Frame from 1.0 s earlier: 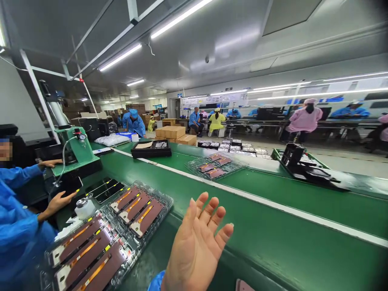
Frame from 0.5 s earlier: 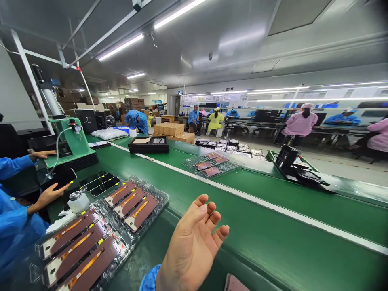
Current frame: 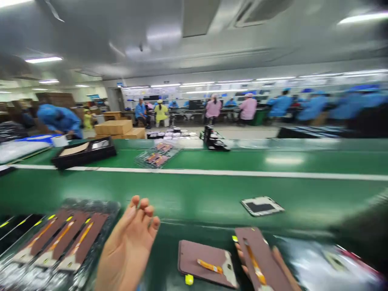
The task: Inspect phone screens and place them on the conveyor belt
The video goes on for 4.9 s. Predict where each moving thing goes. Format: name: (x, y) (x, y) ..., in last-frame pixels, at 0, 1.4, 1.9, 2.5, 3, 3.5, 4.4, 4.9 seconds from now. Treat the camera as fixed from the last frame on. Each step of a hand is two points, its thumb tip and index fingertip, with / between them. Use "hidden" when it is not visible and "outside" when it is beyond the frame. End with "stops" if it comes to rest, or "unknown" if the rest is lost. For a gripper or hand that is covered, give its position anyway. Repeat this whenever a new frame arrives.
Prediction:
phone screen with pink back and yellow tab: hidden (263, 264) (271, 270) (288, 282) (248, 261) (248, 273) (248, 275) (249, 277)
black and silver phone frame: (262, 206) (217, 189) (205, 257) (250, 273) (258, 275) (241, 265) (239, 264) (242, 266)
left hand: (136, 209)/(136, 199) (208, 190)/(197, 175) (188, 222)/(188, 197) (209, 249)/(214, 216) (231, 275)/(229, 227) (240, 285)/(231, 229) outside/(232, 231) outside/(232, 232)

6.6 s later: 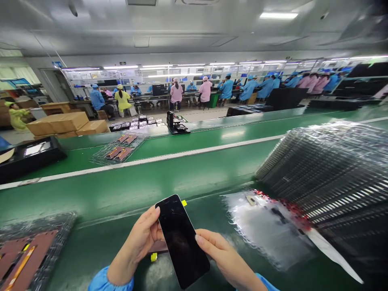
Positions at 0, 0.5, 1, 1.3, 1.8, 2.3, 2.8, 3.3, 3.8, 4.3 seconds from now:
phone screen with pink back and yellow tab: (182, 241) (187, 223) (181, 210) (187, 202) (187, 201) (188, 201) (191, 199) (190, 201) (190, 200) (188, 202)
left hand: (162, 208)/(172, 207) (176, 221)/(183, 214) (174, 221)/(180, 223) (182, 229)/(173, 242) (181, 227)/(177, 239) (181, 226)/(175, 239) (181, 226)/(187, 241) (185, 229)/(181, 247) (184, 229)/(183, 241) (185, 232)/(180, 248)
right hand: (195, 236)/(186, 245) (198, 225)/(198, 242) (196, 232)/(185, 229) (201, 229)/(189, 222) (203, 226)/(189, 219) (204, 226)/(190, 220) (206, 227)/(194, 219) (205, 229)/(195, 222) (205, 228)/(194, 226) (203, 231)/(193, 229)

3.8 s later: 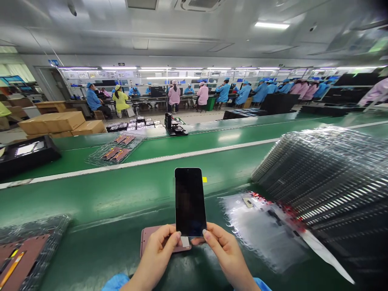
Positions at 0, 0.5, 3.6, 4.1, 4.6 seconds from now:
phone screen with pink back and yellow tab: (190, 202) (187, 205) (33, 239) stops
phone screen with pink back and yellow tab: (27, 259) (27, 259) (107, 263) (137, 272) (174, 283)
left hand: (183, 232)/(181, 244) (184, 235)/(179, 252) (123, 236)/(128, 230) unknown

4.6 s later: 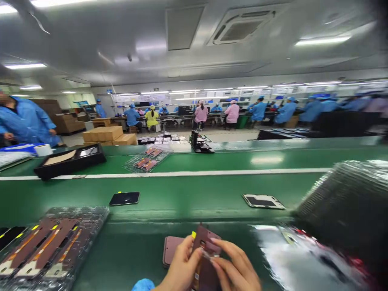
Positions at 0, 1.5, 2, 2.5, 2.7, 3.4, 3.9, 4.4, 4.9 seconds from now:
phone screen with pink back and yellow tab: (206, 257) (203, 278) (196, 253) (189, 242) (195, 241) (249, 256) (251, 252) (248, 256) (217, 258)
black and silver phone frame: (264, 201) (264, 201) (264, 201) (264, 201) (264, 201) (264, 201) (213, 195) (212, 229) (214, 243)
clear protective film: hidden hidden (218, 280) (331, 265) (314, 269) hidden hidden hidden hidden
right hand: (222, 262)/(216, 264) (209, 281)/(207, 290) outside (353, 251)/(350, 255) (348, 260)/(351, 253) (259, 233)/(225, 235) (256, 229)/(227, 228) (261, 259)/(237, 226) (221, 288)/(213, 244)

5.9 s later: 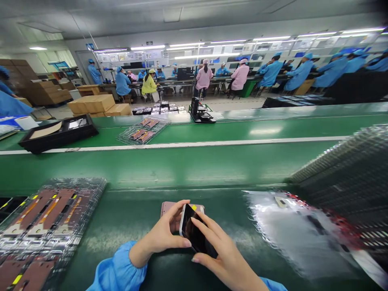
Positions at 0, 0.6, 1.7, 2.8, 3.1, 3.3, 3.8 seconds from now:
phone screen with pink back and yellow tab: (198, 232) (199, 231) (197, 228) (206, 200) (204, 197) stops
left hand: (190, 247)/(189, 202) (191, 248)/(190, 202) (176, 202)/(186, 203) (195, 225)/(184, 233) (193, 221)/(185, 231) (193, 222)/(186, 233) (194, 224)/(187, 237)
right hand: (194, 257)/(193, 220) (195, 254)/(194, 219) (208, 227)/(199, 208) (220, 216)/(207, 212) (210, 226)/(205, 205) (211, 226)/(205, 208) (213, 224)/(204, 208)

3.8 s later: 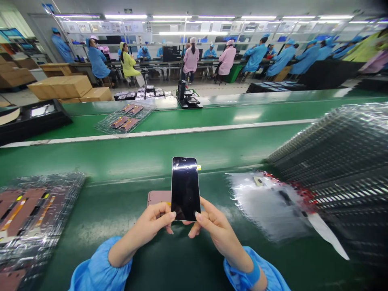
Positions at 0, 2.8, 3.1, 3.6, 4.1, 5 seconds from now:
phone screen with pink back and yellow tab: (186, 189) hidden (13, 175) stops
phone screen with pink back and yellow tab: (23, 213) (98, 180) (189, 213) (191, 218) (184, 218) (196, 225)
left hand: (178, 214)/(171, 226) (95, 175)/(96, 182) (192, 210)/(194, 206) (194, 212)/(199, 205) (188, 202)/(189, 199) (200, 220)/(197, 217)

